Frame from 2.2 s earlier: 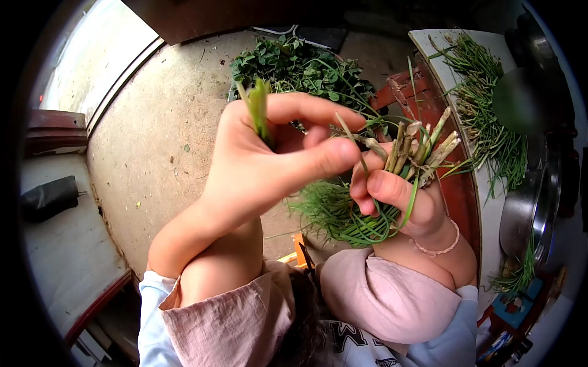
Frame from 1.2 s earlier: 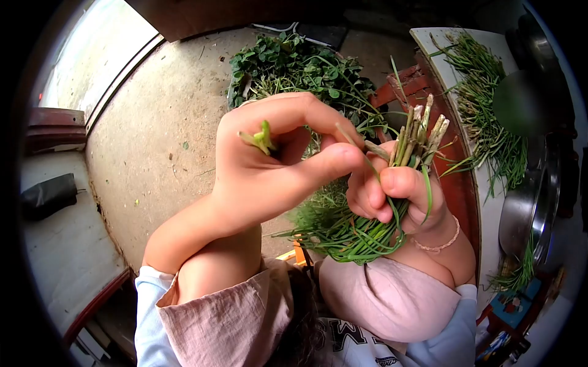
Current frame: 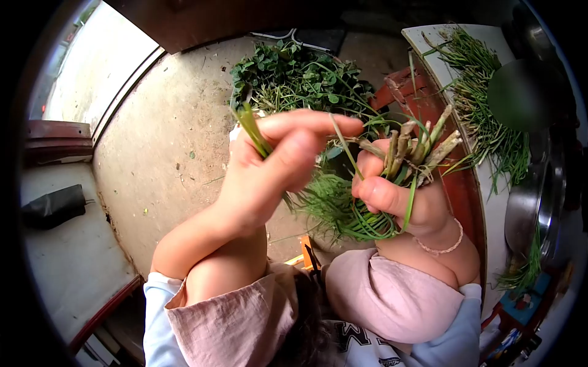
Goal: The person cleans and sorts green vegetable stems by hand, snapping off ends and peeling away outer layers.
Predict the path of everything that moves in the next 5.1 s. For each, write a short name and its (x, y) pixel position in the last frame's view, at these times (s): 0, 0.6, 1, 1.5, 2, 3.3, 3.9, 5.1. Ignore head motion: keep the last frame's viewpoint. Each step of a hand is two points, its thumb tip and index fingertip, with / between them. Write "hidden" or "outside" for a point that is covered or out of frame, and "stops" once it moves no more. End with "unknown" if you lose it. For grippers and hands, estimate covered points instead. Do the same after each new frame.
large bunch of untrimmed chives: (395, 179) (374, 169) (370, 166) (398, 174) (400, 168) (369, 179) (367, 176) (377, 162)
small bunch of cleaned chives: (260, 142) (289, 145) (290, 144) (275, 141) (224, 146) (200, 138) (270, 137) (275, 134)
left hand: (310, 136)/(343, 129) (346, 143)/(365, 100) (337, 138)/(367, 107) (249, 80)/(316, 65) (175, 79)/(170, 68) (222, 101)/(243, 98) (343, 159)/(334, 156) (341, 145)/(333, 145)
right hand: (359, 192)/(363, 180) (328, 188)/(327, 162) (322, 182)/(321, 151) (404, 111)/(396, 137) (453, 106)/(446, 119) (354, 194)/(337, 178) (333, 190)/(325, 157) (363, 132)/(356, 136)

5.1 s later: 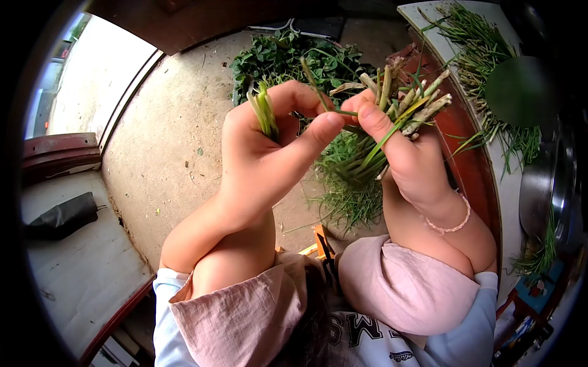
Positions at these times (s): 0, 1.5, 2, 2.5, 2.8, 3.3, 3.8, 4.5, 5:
large bunch of untrimmed chives: (379, 138) (392, 129) (380, 146) (391, 134) (390, 132) (394, 138) stops
small bunch of cleaned chives: (266, 116) (168, 124) (250, 130) (278, 141) (287, 129) (294, 126) (287, 135) (328, 185) (326, 169)
left hand: (337, 122)/(328, 122) (187, 85)/(204, 78) (328, 134)/(322, 139) (338, 136)/(334, 143) (330, 129)/(336, 142) (330, 127)/(333, 145) (335, 148)/(335, 150) (346, 168)/(332, 151) (343, 153)/(332, 153)
right hand: (361, 106)/(354, 111) (396, 78)/(389, 73) (351, 116)/(354, 101) (350, 124)/(349, 112) (349, 120)/(349, 108) (354, 120)/(352, 113) (361, 122)/(356, 121) (357, 149)/(361, 133) (359, 142)/(357, 129)

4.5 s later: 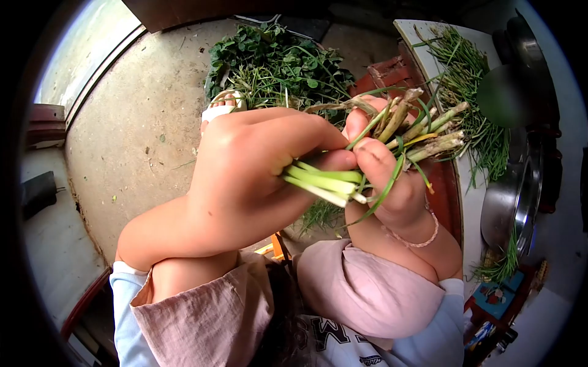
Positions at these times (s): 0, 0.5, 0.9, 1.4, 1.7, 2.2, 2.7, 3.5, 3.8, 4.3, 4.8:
large bunch of untrimmed chives: (393, 143) (391, 144) (380, 156) (384, 153) (389, 161) (405, 162) (405, 155) (400, 152) (399, 146) (398, 152) (387, 161)
small bunch of cleaned chives: (317, 180) (316, 163) (297, 150) (258, 127) (265, 126) (278, 127) (262, 141) (304, 106) (328, 119) (331, 115) (260, 99)
left hand: (337, 164)/(325, 145) (337, 148)/(323, 147) (326, 140)/(317, 143) (320, 129)/(315, 138) (326, 125)/(329, 143) (332, 135)/(334, 164) (338, 140)/(339, 126) (353, 149)/(362, 129) (357, 140)/(369, 124) (360, 135)/(376, 127) (234, 22)/(296, 31)
right hand: (353, 146)/(360, 130) (357, 139)/(354, 126) (381, 117)/(386, 97) (401, 96)/(398, 110) (379, 109)/(369, 102) (384, 128)/(378, 110) (370, 134)/(374, 118) (362, 128)/(368, 116) (356, 121)/(362, 110) (361, 118)/(359, 114) (411, 98)/(386, 99)

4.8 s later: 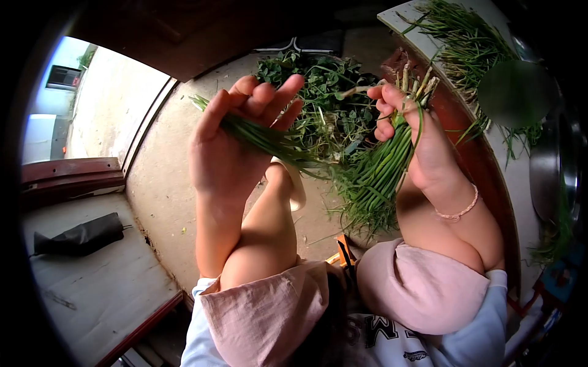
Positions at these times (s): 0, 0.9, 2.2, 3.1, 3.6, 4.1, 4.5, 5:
large bunch of untrimmed chives: (390, 154) (353, 172) (360, 130) (356, 153) (365, 150) (364, 145) (369, 143) (373, 146)
small bunch of cleaned chives: (257, 136) (256, 140) (164, 159) (238, 144) (199, 128) (238, 156) (242, 157) (259, 156)
left hand: (223, 90)/(260, 84) (316, 140)/(314, 135) (174, 125)/(176, 118) (304, 136)/(296, 135) (226, 97)/(226, 101) (311, 138)/(300, 135) (311, 134)/(302, 141) (305, 123)/(301, 132)
right hand: (393, 89)/(375, 97) (328, 185)/(306, 158) (366, 86)/(350, 94) (324, 138)/(324, 132) (332, 139)/(329, 133) (328, 144)/(322, 139) (331, 142)/(333, 142) (336, 142)/(339, 143)

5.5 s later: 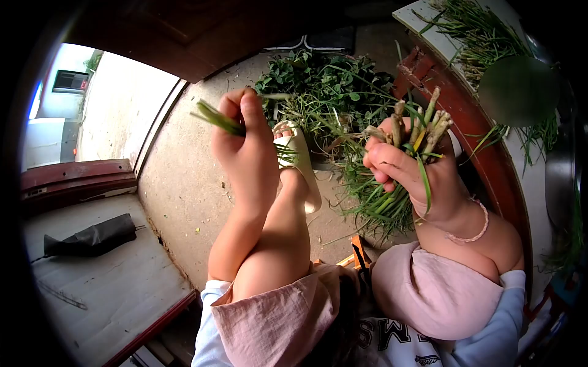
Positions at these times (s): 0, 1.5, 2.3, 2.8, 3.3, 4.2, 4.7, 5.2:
large bunch of untrimmed chives: (401, 163) (404, 167) (386, 134) (398, 153) (407, 163) (409, 140) (403, 120) (411, 116)
small bunch of cleaned chives: (230, 126) (247, 142) (263, 116) (252, 118) (218, 130) (352, 138) (360, 139) (360, 156)
left hand: (254, 96)/(260, 98) (240, 112)/(276, 110) (307, 109)/(307, 118) (291, 108)/(294, 113) (203, 95)/(208, 90) (387, 166)/(371, 141) (378, 155)/(375, 141) (383, 164)/(379, 154)
right hand: (372, 152)/(371, 151) (398, 165)/(377, 158) (409, 94)/(379, 96) (399, 93)/(367, 86) (434, 95)/(364, 102) (445, 79)/(427, 78) (406, 92)/(384, 79) (388, 112)/(401, 109)

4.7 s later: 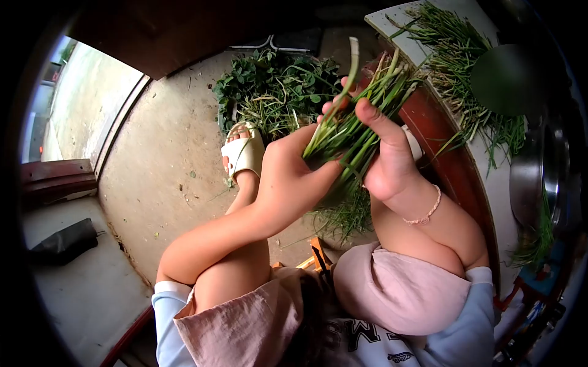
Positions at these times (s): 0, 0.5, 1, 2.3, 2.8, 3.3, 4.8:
large bunch of untrimmed chives: (366, 124) (375, 121) (372, 119) (351, 137) (345, 137) (331, 141) (334, 138)
small bunch of cleaned chives: (320, 142) (320, 160) (320, 163) (209, 132) (174, 141) (215, 151) (213, 143)
left hand: (338, 159)/(336, 145) (343, 168)/(340, 158) (331, 173)/(333, 163) (233, 112)/(229, 111) (216, 115)/(218, 101) (283, 146)/(278, 133) (234, 119)/(239, 116)
right hand: (372, 96)/(349, 82) (352, 116)/(365, 113) (335, 132)/(358, 116) (319, 161)/(310, 147) (322, 156)/(313, 147) (306, 166)/(298, 159) (310, 134)/(308, 134)

